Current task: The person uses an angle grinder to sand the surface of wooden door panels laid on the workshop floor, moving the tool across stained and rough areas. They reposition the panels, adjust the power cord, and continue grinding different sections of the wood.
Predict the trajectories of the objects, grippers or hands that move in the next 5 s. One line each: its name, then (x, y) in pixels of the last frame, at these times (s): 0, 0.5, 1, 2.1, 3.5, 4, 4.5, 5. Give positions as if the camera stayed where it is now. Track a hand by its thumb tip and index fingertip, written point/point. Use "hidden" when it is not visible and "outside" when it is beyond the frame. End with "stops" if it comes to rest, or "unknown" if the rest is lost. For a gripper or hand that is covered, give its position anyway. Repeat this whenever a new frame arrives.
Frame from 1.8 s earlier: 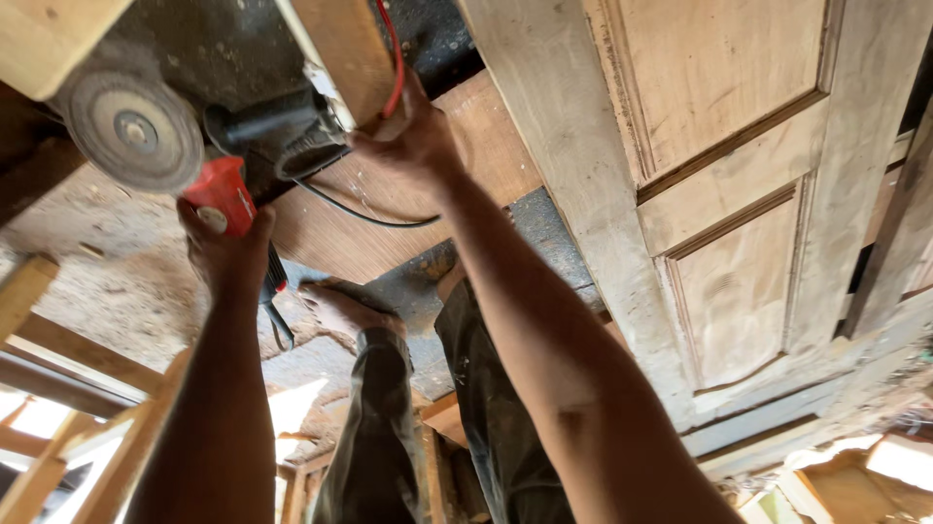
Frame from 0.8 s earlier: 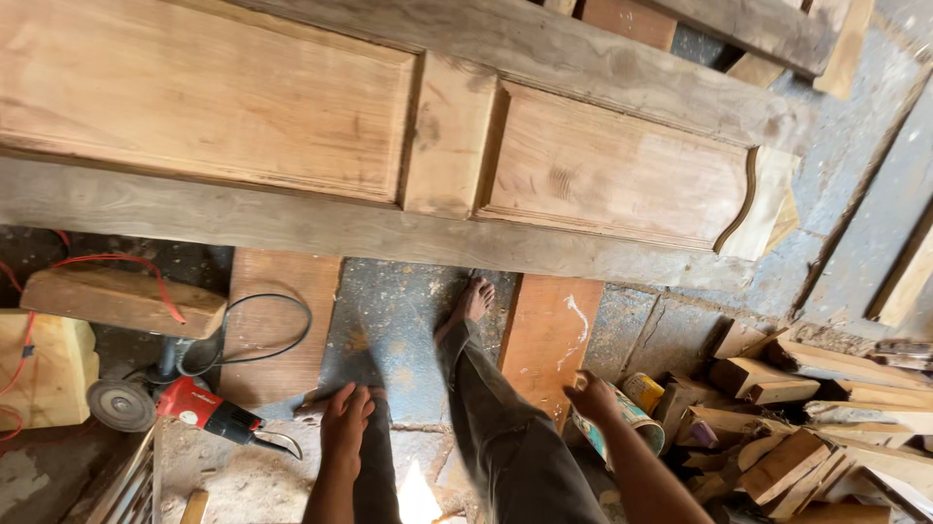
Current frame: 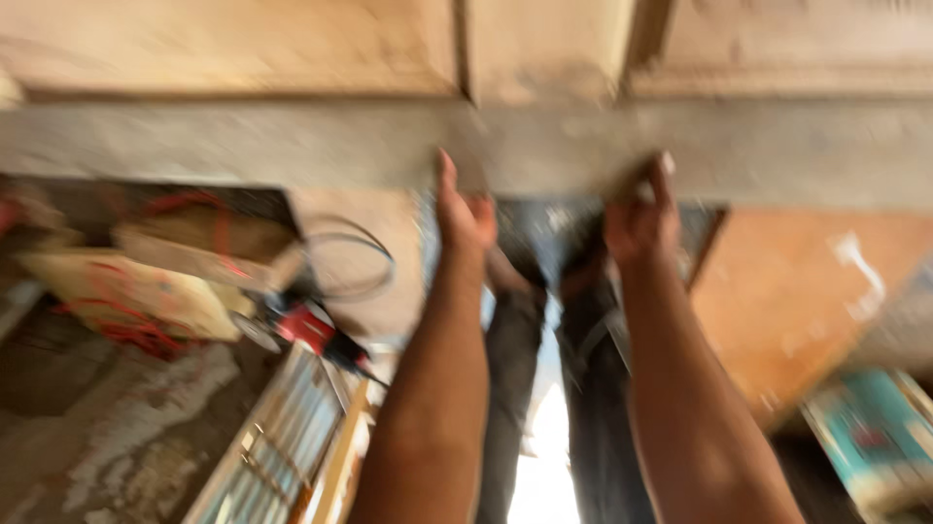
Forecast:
wooden door panel with stained patches: (547, 29) outside hidden hidden hidden outside (780, 501) outside
left hand: (441, 128)/(464, 113) (438, 253)/(445, 237) (116, 288)/(221, 247) unknown
right hand: (669, 154)/(650, 147) (803, 288)/(787, 262) unknown

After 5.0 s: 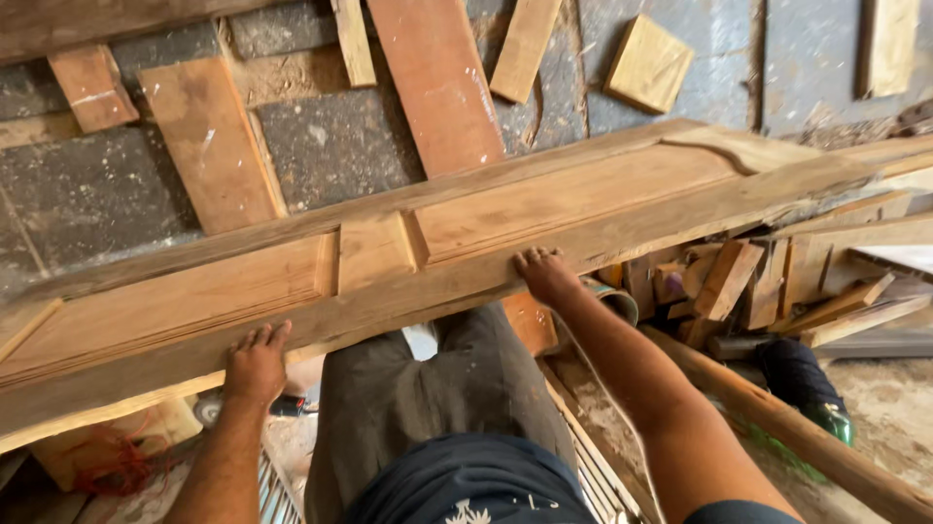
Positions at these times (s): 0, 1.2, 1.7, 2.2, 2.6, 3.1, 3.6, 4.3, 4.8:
red and black angle grinder: (280, 403) (280, 403) (280, 403) (280, 403) (280, 403) (280, 403) (280, 403) (280, 403) (259, 428)
wooden door panel with stained patches: (375, 253) (290, 134) (324, 139) (308, 118) (305, 118) (285, 123) (302, 142) stops
left hand: (283, 346)/(294, 313) (248, 136)/(195, 94) (347, 238)/(303, 212) (363, 258)/(325, 235) (315, 244)/(288, 237) (271, 222)/(242, 241) (267, 196)/(228, 213) (278, 396)/(254, 426) (292, 399)/(286, 427)
right hand: (523, 271)/(514, 252) (296, 98)/(320, 70) unknown

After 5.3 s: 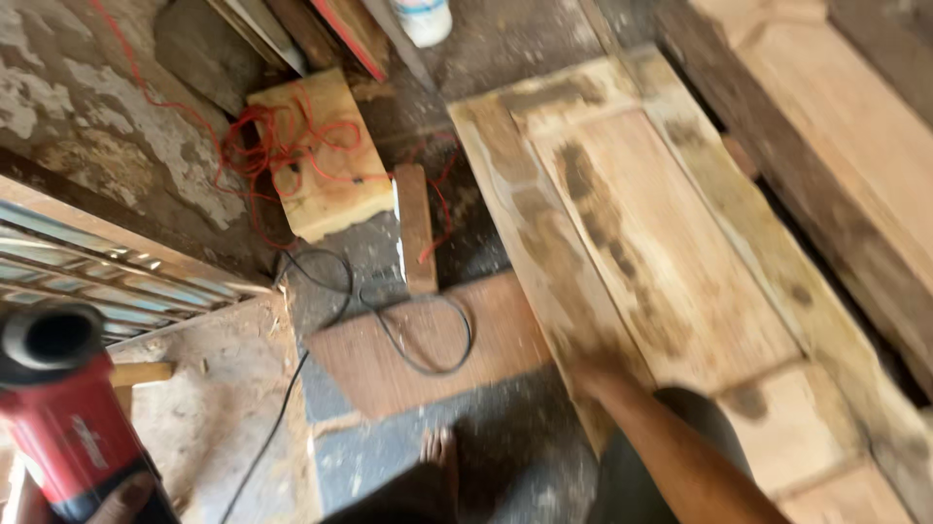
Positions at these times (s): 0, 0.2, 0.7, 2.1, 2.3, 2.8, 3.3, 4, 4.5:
red and black angle grinder: (73, 429) (120, 372) (533, 305) (680, 300) (660, 293) (645, 287) (645, 291) (645, 284) (651, 285)
wooden socket box with white face: (414, 229) (414, 229) (414, 229) (414, 229) (412, 221) (387, 253) (418, 276) (420, 274) (421, 268)
left hand: (203, 459)/(152, 415) (194, 435)/(162, 371) (442, 381)/(434, 291) (399, 282)/(354, 270) (424, 282)/(370, 261) (363, 320)/(342, 296) (380, 339)/(371, 335) (389, 337)/(385, 337) (395, 338)/(389, 334)
right hand: (564, 400)/(569, 356) (431, 417)/(419, 354) (547, 305)/(517, 253) (694, 303)/(671, 289) (666, 300)/(646, 284) (632, 297)/(623, 282) (631, 295)/(630, 270) (635, 283)/(620, 278) (642, 282)/(620, 278)

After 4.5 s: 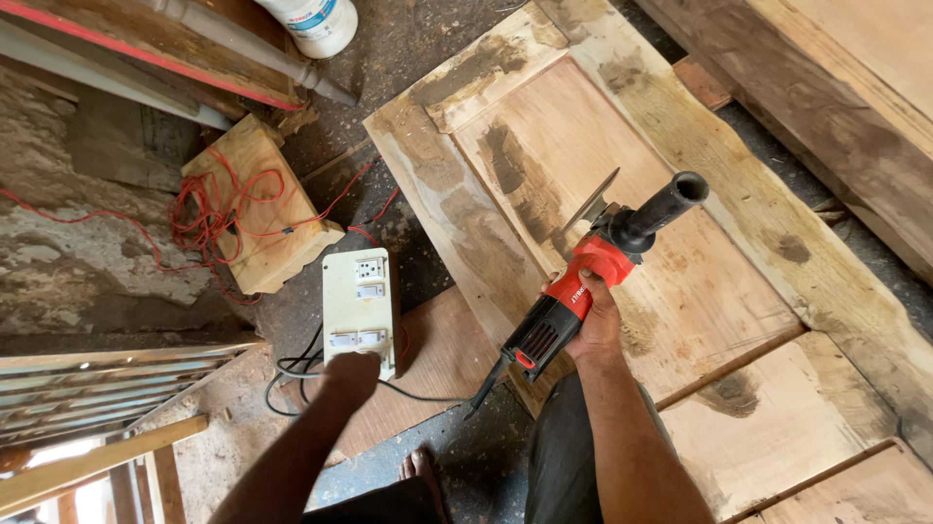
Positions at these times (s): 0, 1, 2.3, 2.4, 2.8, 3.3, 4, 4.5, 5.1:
red and black angle grinder: (583, 281) (552, 259) outside (785, 523) (767, 426) (646, 416) (650, 317) (590, 342) outside
left hand: (368, 364)/(366, 360) (507, 348)/(473, 277) outside/(693, 506) outside/(687, 472) (553, 278)/(543, 228) (565, 364)/(564, 338) (557, 299)/(550, 286) (520, 314)/(511, 297) (580, 448)/(576, 440)
right hand: (583, 273)/(569, 266) (545, 261)/(550, 247) outside (794, 517)/(779, 490) (728, 413)/(754, 401) (606, 425)/(651, 413) outside/(786, 477) (634, 493)/(672, 441) outside

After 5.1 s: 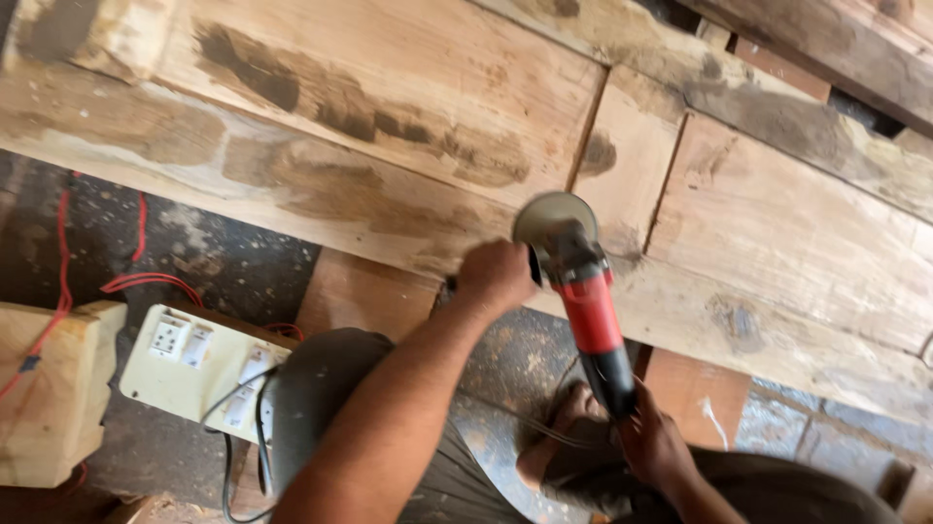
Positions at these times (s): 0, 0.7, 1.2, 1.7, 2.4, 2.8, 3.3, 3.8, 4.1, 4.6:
red and black angle grinder: (589, 310) (482, 332) (371, 281) (580, 395) (352, 258) (576, 343) (564, 319) (636, 332) (604, 321) (467, 251)
left hand: (522, 282)/(514, 279) (415, 282)/(409, 285) (322, 271)/(307, 264) (558, 325)/(543, 327) (316, 254)/(307, 245) (543, 289)/(536, 296) (537, 269)/(540, 265) (598, 278)/(590, 279) (571, 273)/(564, 273) (430, 230)/(413, 226)
right hand: (622, 416)/(632, 375) (463, 369)/(491, 340) (375, 331)/(408, 287) (538, 413)/(557, 411) (370, 306)/(406, 269) (559, 358)/(576, 353) (548, 333)/(569, 337) (616, 345)/(628, 348) (585, 339)/(603, 338) (472, 284)/(498, 260)

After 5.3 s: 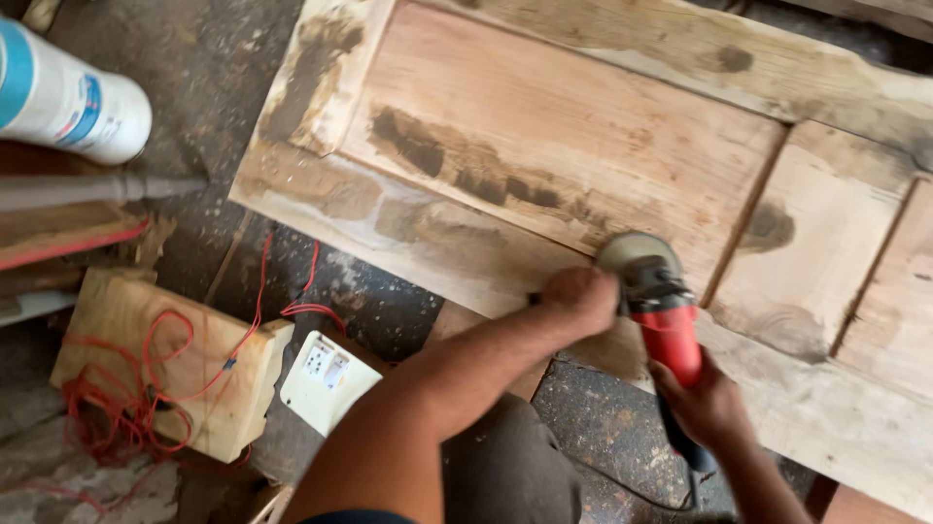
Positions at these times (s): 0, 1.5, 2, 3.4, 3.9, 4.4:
red and black angle grinder: (669, 338) (362, 140) (569, 254) (745, 322) (498, 199) (630, 289)
left hand: (594, 299)/(584, 302) (322, 182)/(318, 178) (505, 248)/(506, 251) (672, 259)/(664, 259) (448, 185)/(443, 185) (581, 231)/(576, 238)
right hand: (652, 365)/(681, 352) (374, 165)/(388, 141) (572, 285)/(597, 266) (722, 335)/(751, 331) (488, 242)/(527, 206) (605, 339)/(661, 295)

